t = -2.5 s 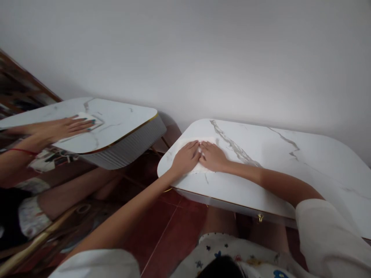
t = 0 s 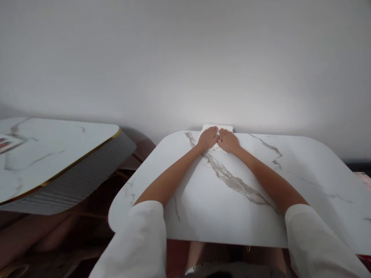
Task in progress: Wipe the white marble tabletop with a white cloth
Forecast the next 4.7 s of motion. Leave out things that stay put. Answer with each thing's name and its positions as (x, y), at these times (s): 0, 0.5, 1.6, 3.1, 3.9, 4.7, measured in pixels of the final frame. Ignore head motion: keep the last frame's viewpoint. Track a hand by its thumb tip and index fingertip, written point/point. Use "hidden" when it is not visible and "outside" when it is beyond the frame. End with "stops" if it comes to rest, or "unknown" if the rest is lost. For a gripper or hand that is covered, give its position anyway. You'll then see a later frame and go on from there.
white cloth: (217, 137) (225, 161) (234, 153) (266, 194) (255, 139) (286, 210)
left hand: (216, 136)/(217, 129) (225, 159)/(228, 148) (233, 148)/(235, 142) (265, 191)/(264, 174) (257, 135)/(257, 132) (283, 204)/(282, 183)
right hand: (219, 139)/(219, 131) (227, 164)/(228, 151) (240, 155)/(235, 144) (279, 203)/(268, 181) (262, 141)/(258, 132) (301, 217)/(287, 191)

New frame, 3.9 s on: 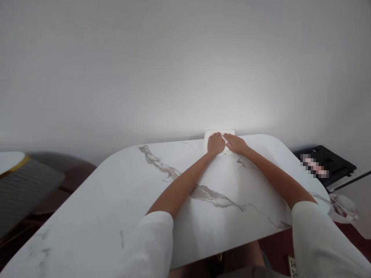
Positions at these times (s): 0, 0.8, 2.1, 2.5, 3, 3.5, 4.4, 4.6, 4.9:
white cloth: (221, 142) (250, 205) (250, 145) (264, 178) (287, 180) (255, 144) (300, 185) (277, 202) (193, 230)
left hand: (221, 139)/(222, 135) (247, 199)/(246, 180) (252, 143)/(251, 137) (269, 176)/(267, 164) (293, 178)/(287, 165) (259, 142)/(256, 136) (310, 184)/(300, 169) (286, 205)/(280, 184) (195, 231)/(198, 201)
right hand: (227, 143)/(222, 135) (262, 208)/(248, 187) (258, 148)/(253, 139) (276, 183)/(267, 167) (299, 183)/(288, 168) (262, 145)/(256, 137) (311, 186)/(300, 169) (286, 206)/(282, 185) (195, 236)/(190, 200)

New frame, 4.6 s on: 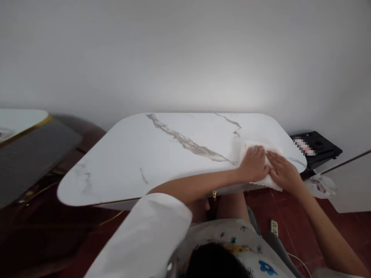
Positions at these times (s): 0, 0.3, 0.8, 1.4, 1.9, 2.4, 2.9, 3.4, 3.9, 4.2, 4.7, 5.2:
white cloth: (261, 164) (193, 173) (96, 166) (153, 115) (132, 144) (155, 163) (162, 122) (186, 119) (166, 154) (182, 166) (186, 129) (200, 118)
left hand: (268, 165)/(267, 151) (194, 173)/(197, 156) (92, 160)/(106, 148) (149, 113)/(154, 111) (131, 141)/(137, 131) (156, 160)/(155, 147) (164, 120)/(164, 115) (187, 118)/(189, 113) (169, 152)/(171, 139) (184, 164)/(184, 148) (190, 127)/(190, 121) (202, 117)/(202, 111)
right hand: (269, 168)/(267, 150) (194, 178)/(191, 152) (97, 168)/(100, 151) (150, 117)/(154, 109) (131, 146)/(136, 132) (160, 165)/(158, 150) (166, 123)/(165, 115) (189, 121)/(189, 113) (168, 158)/(169, 141) (186, 169)/(182, 152) (192, 131)/(189, 121) (204, 121)/(203, 113)

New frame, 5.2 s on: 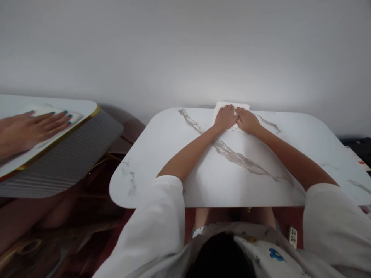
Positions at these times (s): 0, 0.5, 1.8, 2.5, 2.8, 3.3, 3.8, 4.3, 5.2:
white cloth: (232, 115) (228, 166) (253, 118) (265, 184) (283, 168) (259, 127) (279, 125) (282, 170) (284, 132)
left hand: (235, 116)/(234, 108) (233, 163)/(231, 146) (257, 117)/(257, 111) (271, 183)/(267, 164) (289, 169)/(286, 153) (263, 126)/(263, 118) (284, 125)/(283, 117) (292, 169)/(289, 152) (294, 132)/(290, 122)
right hand: (237, 119)/(235, 110) (237, 169)/(232, 151) (260, 122)/(256, 112) (279, 187)/(268, 166) (297, 174)/(287, 155) (267, 129)/(261, 118) (288, 128)/(282, 117) (299, 173)/(289, 154) (295, 134)/(288, 122)

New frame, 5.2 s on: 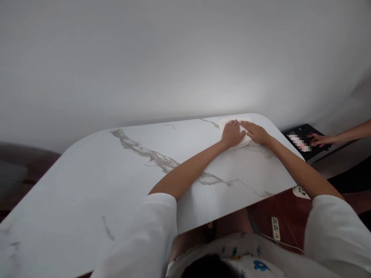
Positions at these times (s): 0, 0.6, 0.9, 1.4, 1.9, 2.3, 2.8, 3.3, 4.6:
white cloth: (238, 133) (244, 121) (255, 128) (259, 165) (282, 166) (266, 137) (240, 133) (227, 131) (97, 141)
left hand: (245, 131)/(241, 122) (249, 120)/(247, 114) (260, 128)/(257, 121) (269, 167)/(265, 150) (291, 167)/(285, 152) (274, 137)/(271, 129) (247, 132)/(247, 126) (233, 129)/(231, 127) (94, 139)/(102, 132)
right hand: (248, 133)/(240, 123) (252, 122)/(246, 114) (263, 130)/(257, 121) (273, 168)/(264, 151) (294, 168)/(284, 152) (276, 138)/(269, 129) (251, 133)/(246, 124) unknown

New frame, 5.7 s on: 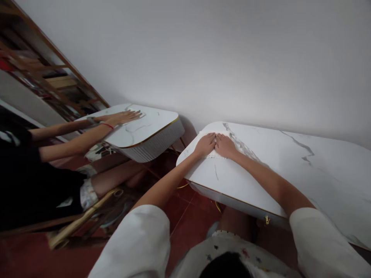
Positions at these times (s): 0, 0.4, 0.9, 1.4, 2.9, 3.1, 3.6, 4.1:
white cloth: (213, 145) (220, 127) (228, 135) (216, 174) (246, 149) (235, 167) (266, 181) (257, 141)
left hand: (214, 141)/(217, 135) (221, 126)/(222, 122) (228, 134)/(231, 128) (219, 172)/(222, 159) (247, 146)/(250, 139) (236, 165)/(240, 154) (270, 179)/(271, 165) (260, 139)/(262, 133)
right hand: (216, 143)/(216, 135) (222, 127)/(222, 122) (228, 135)/(232, 128) (220, 176)/(221, 161) (248, 149)/(250, 140) (238, 169)/(239, 155) (273, 182)/(270, 165) (263, 141)/(262, 133)

